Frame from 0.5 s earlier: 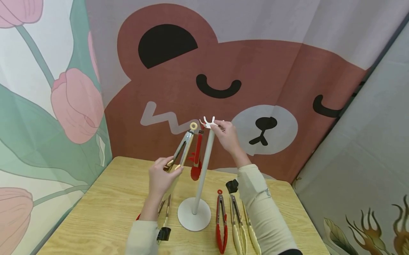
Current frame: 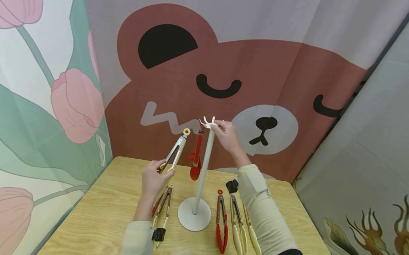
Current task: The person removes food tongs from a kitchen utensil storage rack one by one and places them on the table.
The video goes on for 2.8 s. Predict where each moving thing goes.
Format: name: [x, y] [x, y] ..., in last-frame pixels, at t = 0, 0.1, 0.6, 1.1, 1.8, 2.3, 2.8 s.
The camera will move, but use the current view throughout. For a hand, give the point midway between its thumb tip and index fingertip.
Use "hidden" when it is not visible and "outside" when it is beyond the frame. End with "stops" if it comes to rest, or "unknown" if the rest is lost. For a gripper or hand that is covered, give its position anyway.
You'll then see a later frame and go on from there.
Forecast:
cream-tipped steel tongs: [170, 161] [169, 163] [160, 169] [151, 176] [144, 184] [141, 189] [138, 194]
left hand: [172, 166] [170, 167] [162, 172] [154, 176] [148, 183] [144, 188] [141, 193]

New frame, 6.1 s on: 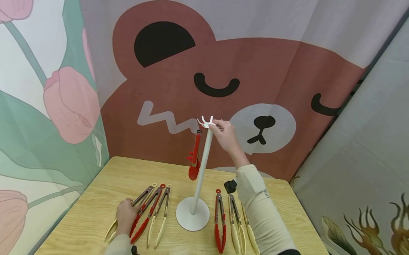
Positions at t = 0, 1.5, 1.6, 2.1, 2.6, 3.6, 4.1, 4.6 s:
left hand: [137, 206] [137, 206] [137, 205] [138, 200] [140, 195] [152, 183] [157, 181] [164, 174]

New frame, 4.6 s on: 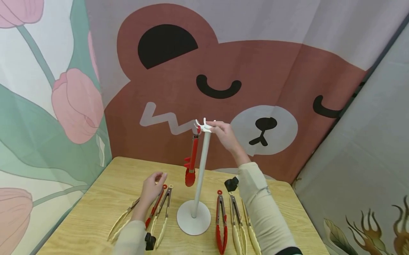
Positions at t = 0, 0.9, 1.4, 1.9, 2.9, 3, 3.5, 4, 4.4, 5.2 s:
red-tipped steel tongs: [192, 157] [192, 157] [192, 157] [192, 157] [193, 158] [192, 158] [191, 157] [187, 153] [184, 151] [177, 155]
left hand: [166, 174] [182, 166] [189, 164] [193, 163] [194, 164] [193, 163] [191, 163] [189, 159] [186, 157] [178, 159]

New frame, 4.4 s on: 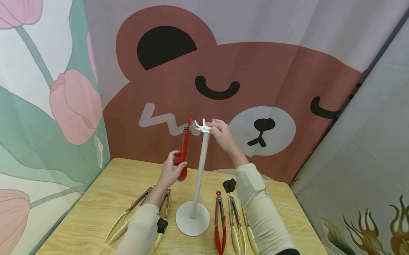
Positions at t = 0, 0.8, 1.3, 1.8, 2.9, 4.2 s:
red-tipped steel tongs: [184, 151] [176, 155] [169, 155] [164, 156] [158, 163] [141, 181]
left hand: [185, 158] [177, 160] [170, 160] [165, 161] [160, 166] [142, 179]

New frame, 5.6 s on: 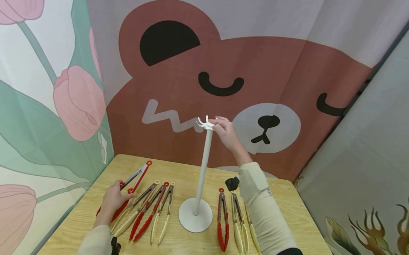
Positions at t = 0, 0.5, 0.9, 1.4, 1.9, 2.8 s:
red-tipped steel tongs: [125, 190] [122, 197] [121, 200] [121, 202] stops
left hand: [130, 190] [125, 196] [124, 199] [123, 201] [127, 200] [126, 198]

